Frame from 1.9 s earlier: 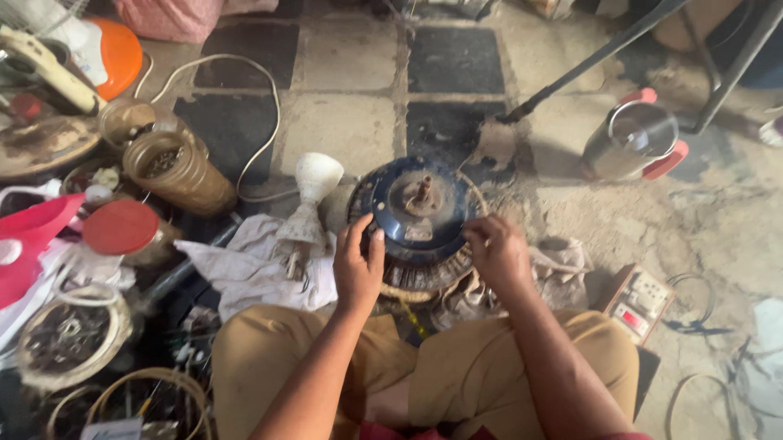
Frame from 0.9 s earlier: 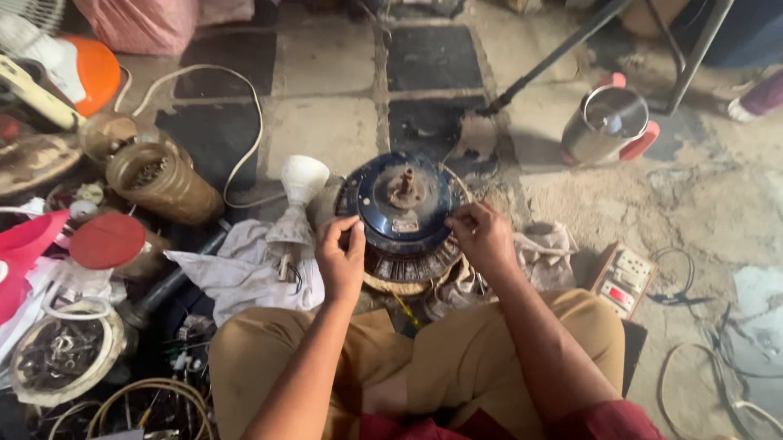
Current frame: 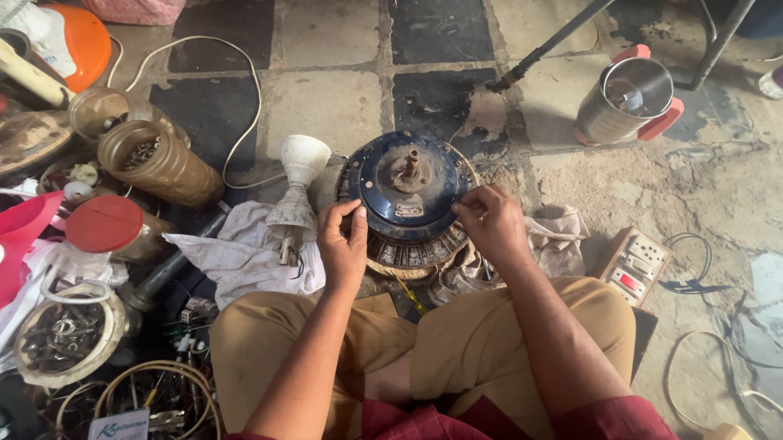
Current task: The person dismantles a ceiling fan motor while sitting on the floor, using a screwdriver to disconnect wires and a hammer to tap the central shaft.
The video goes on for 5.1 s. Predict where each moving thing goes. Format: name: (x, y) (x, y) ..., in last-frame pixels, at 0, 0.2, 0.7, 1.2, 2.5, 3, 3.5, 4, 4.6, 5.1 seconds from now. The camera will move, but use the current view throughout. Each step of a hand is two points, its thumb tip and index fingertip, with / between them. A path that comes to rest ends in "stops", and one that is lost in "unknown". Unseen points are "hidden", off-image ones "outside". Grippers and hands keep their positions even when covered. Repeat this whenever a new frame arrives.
left hand: (363, 211)/(358, 203) (363, 210)/(358, 203) (363, 212)/(357, 204) (363, 212)/(357, 204) (421, 260)/(427, 234) (354, 146)/(350, 145) (367, 219)/(350, 207) (433, 212)/(396, 164) (453, 236)/(406, 167) (452, 239)/(405, 169)
right hand: (456, 209)/(465, 202) (458, 210)/(464, 200) (458, 211)/(460, 202) (457, 213)/(466, 204) (458, 208)/(460, 198) (471, 198)/(474, 199) (477, 192)/(478, 182) (451, 223)/(461, 212) stops

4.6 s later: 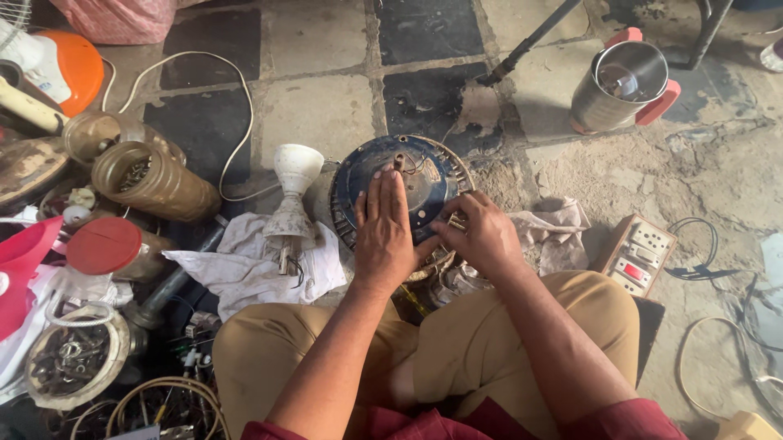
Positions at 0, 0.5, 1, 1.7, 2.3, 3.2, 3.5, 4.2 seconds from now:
left hand: (445, 237)/(392, 172) (444, 241)/(391, 174) (445, 241)/(391, 177) (439, 226)/(426, 198) (438, 226)/(431, 214) (338, 174)/(337, 187) (380, 239)/(378, 250) (398, 252)/(335, 198)
right hand: (439, 226)/(450, 213) (442, 223)/(447, 213) (443, 221)/(447, 215) (460, 208)/(453, 215) (450, 219)/(433, 208) (450, 213)/(451, 203) (468, 186)/(474, 172) (424, 236)/(430, 232)

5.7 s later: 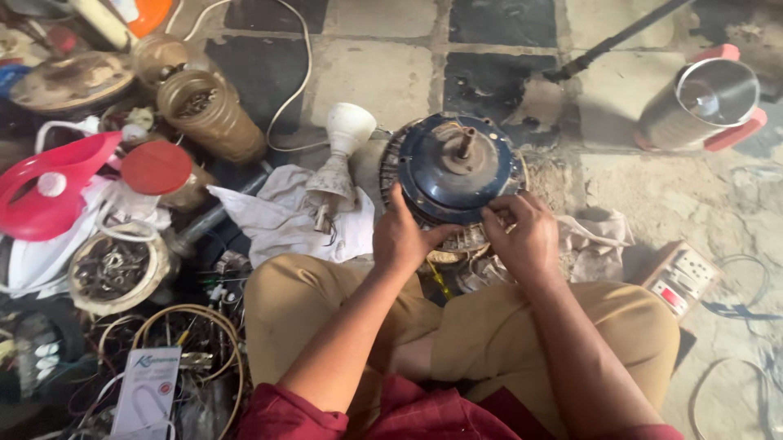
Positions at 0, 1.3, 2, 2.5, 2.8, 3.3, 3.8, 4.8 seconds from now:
white cloth rag: (288, 220) (288, 220) (288, 220) (288, 220) (294, 185) (299, 184) (305, 184) (305, 184)
white fan downrod with canopies: (339, 158) (339, 158) (339, 158) (339, 158) (343, 131) (341, 123) (350, 117) (350, 117)
left hand: (460, 231)/(397, 179) (461, 232)/(401, 179) (408, 249)/(425, 256) (330, 233)/(307, 226) (301, 192)/(304, 195) (284, 169)/(283, 165) (338, 235)/(344, 230) outside
right hand: (485, 211)/(496, 206) (490, 215)/(498, 210) (427, 275)/(429, 260) (435, 254)/(436, 242) (435, 247)/(434, 237) (433, 246)/(435, 236) (433, 246)/(433, 238) (436, 235)/(440, 227)

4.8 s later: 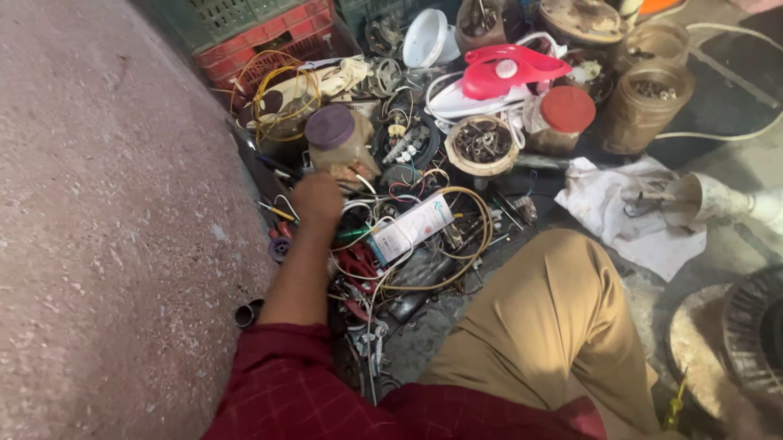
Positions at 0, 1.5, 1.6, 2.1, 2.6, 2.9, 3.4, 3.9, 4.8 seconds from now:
hammer: hidden hidden hidden hidden hidden (668, 332) outside outside outside
dark metal pipe: hidden (446, 185) (461, 214) hidden hidden hidden hidden hidden (590, 232)
left hand: (327, 187)/(326, 188) (484, 204)/(463, 184) (503, 225)/(475, 200) (457, 237)/(454, 221) (498, 287)/(504, 274) outside/(634, 436) outside outside outside
right hand: (725, 387)/(739, 389) outside/(754, 435) outside/(754, 436) outside (734, 433)/(736, 424) (694, 385)/(644, 369) outside outside outside

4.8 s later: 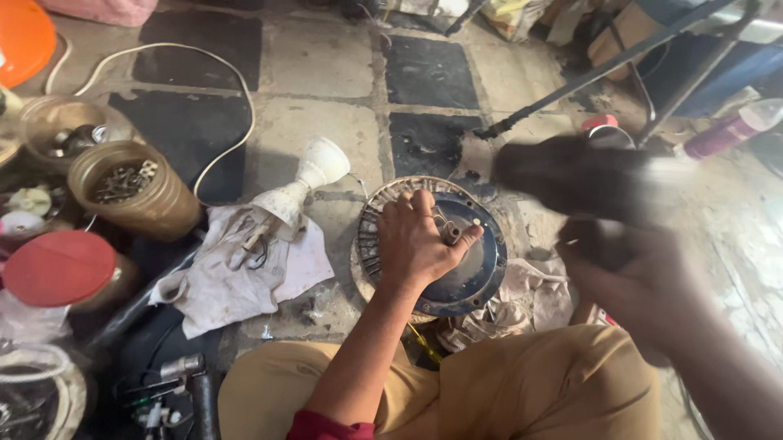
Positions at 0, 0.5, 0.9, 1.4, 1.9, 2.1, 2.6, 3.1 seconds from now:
blue ceiling fan motor: (450, 254) (438, 253) (442, 254) (445, 264) (412, 242) (406, 229) (440, 228) (448, 223)
hammer: (593, 214) (684, 237) (617, 238) (648, 240) (594, 341) (534, 356) (452, 402) (493, 365)
left hand: (481, 231)/(427, 206) (474, 233)/(422, 201) (477, 235)/(423, 202) (473, 236)/(423, 216) (411, 206)/(383, 196) (385, 191)/(373, 187) (412, 191)/(430, 180) (409, 197)/(400, 182)
right hand: (563, 249)/(567, 202) (586, 288)/(583, 242) (590, 291)/(613, 272) (619, 294)/(635, 282) (569, 374)/(578, 376) (531, 394)/(531, 374) (446, 417)/(446, 388) (455, 294)/(507, 233)

